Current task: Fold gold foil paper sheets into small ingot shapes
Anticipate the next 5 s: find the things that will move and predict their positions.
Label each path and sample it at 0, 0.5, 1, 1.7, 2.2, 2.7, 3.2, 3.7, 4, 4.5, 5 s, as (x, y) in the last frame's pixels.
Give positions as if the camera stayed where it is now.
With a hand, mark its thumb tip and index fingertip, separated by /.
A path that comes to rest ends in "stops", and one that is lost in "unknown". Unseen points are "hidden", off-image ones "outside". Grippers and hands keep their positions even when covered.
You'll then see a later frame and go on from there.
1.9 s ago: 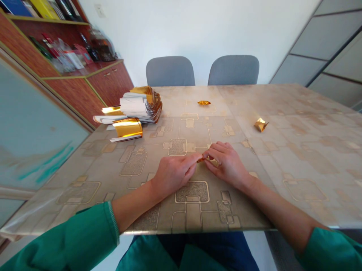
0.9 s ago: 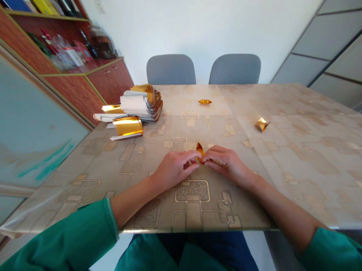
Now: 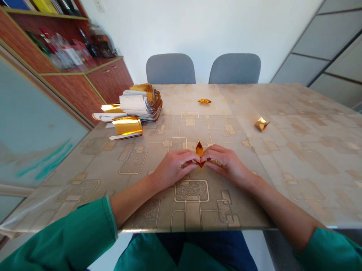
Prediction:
folded gold foil ingot: (200, 154) (201, 153) (199, 152) (200, 153) (199, 154) (212, 138) (214, 115) (207, 101) (208, 100) (212, 99) (211, 99)
left hand: (198, 164)/(200, 164) (200, 165)/(200, 165) (200, 164)/(197, 166) (197, 159)/(197, 144) (199, 158)/(198, 146) (191, 153)/(193, 146) (171, 147)/(176, 147) (169, 144)/(175, 147) (169, 144)/(175, 148) (165, 143)/(174, 142) unknown
right hand: (203, 163)/(202, 165) (204, 162)/(202, 164) (203, 163)/(204, 165) (205, 164)/(205, 166) (203, 161)/(204, 164) (217, 140)/(216, 142) (218, 115)/(217, 116) (211, 102)/(210, 102) (214, 99)/(212, 100) (217, 100)/(215, 99) (208, 132)/(205, 133)

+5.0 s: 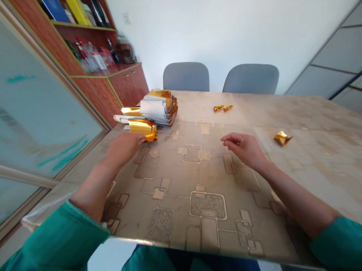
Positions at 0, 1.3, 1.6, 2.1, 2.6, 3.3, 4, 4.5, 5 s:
gold foil sheet with white back: hidden (210, 160) (213, 159) (208, 179) (215, 175) (213, 172) stops
right hand: (225, 142)/(221, 142) (217, 159)/(213, 154) (225, 157)/(223, 155) (219, 194)/(215, 192) (223, 191)/(222, 191) (216, 169)/(217, 172) (217, 165)/(219, 166) (215, 164)/(220, 166) (217, 162)/(219, 164)

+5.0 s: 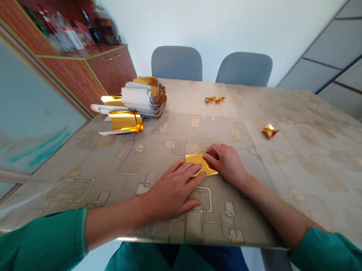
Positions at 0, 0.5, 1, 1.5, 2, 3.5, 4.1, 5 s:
left hand: (201, 204)/(206, 174) (202, 205)/(206, 175) (202, 204)/(208, 176) (199, 206)/(206, 177) (188, 207)/(201, 178) (196, 180)/(191, 172) (196, 168)/(192, 169) (194, 168)/(194, 165)
right hand: (205, 156)/(208, 158) (206, 155)/(208, 157) (207, 154)/(207, 153) (207, 162)/(207, 164) (211, 162)/(208, 165) (200, 177)/(202, 174) (202, 173)/(204, 171) (208, 166)/(206, 171)

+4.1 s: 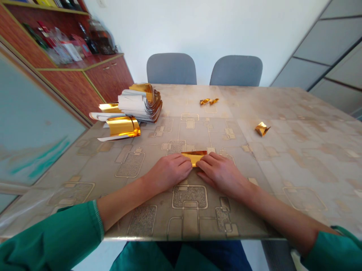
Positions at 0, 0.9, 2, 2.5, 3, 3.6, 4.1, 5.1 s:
left hand: (191, 168)/(189, 169) (189, 167)/(190, 165) (188, 167)/(190, 165) (201, 193)/(200, 170) (200, 194)/(200, 168) (200, 195)/(199, 167) (198, 195)/(200, 168) (183, 191)/(191, 168)
right hand: (198, 172)/(200, 171) (203, 165)/(202, 170) (203, 161)/(205, 163) (202, 163)/(204, 164) (202, 161)/(205, 162) (202, 159)/(206, 162) (204, 158)/(205, 158) (202, 172)/(206, 176)

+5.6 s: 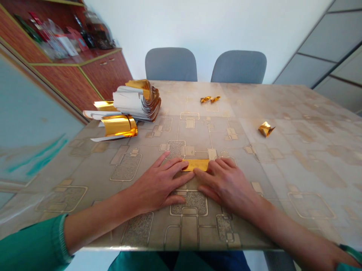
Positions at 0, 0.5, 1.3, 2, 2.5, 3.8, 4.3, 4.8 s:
gold foil sheet with white back: (196, 165) (195, 165) (196, 166) (197, 165) (197, 169) (197, 173) stops
left hand: (185, 200)/(193, 174) (177, 191)/(186, 174) (191, 169)/(190, 165) (191, 171)/(191, 171) (195, 181)/(190, 174) (196, 184)/(193, 170) (196, 185)/(195, 164) (198, 187)/(195, 164)
right hand: (200, 184)/(200, 175) (207, 181)/(210, 183) (203, 169)/(202, 161) (204, 166)/(207, 164) (199, 185)/(197, 171) (203, 172)/(199, 173) (203, 167)/(198, 168) (203, 169)/(197, 162)

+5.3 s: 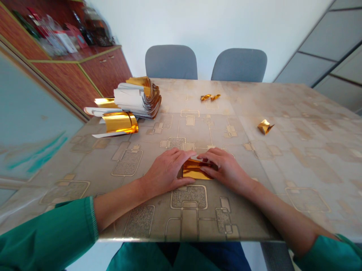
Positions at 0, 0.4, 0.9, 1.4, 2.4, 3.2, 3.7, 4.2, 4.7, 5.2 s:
gold foil sheet with white back: (196, 168) (197, 168) (200, 167) (198, 164) stops
left hand: (195, 181)/(195, 156) (195, 181)/(193, 164) (197, 178)/(194, 173) (196, 173)/(192, 175) (194, 167)/(191, 168) (193, 166)/(192, 167) (196, 180)/(201, 171) (195, 193)/(199, 172) (193, 195)/(197, 172) (185, 189)/(191, 172)
right hand: (202, 167)/(197, 162) (201, 166)/(198, 158) (203, 166)/(199, 155) (200, 176)/(205, 173) (204, 166)/(206, 168) (204, 163)/(208, 167) (205, 163)/(208, 167) (206, 162)/(209, 167) (202, 174)/(202, 171) (206, 176)/(205, 173)

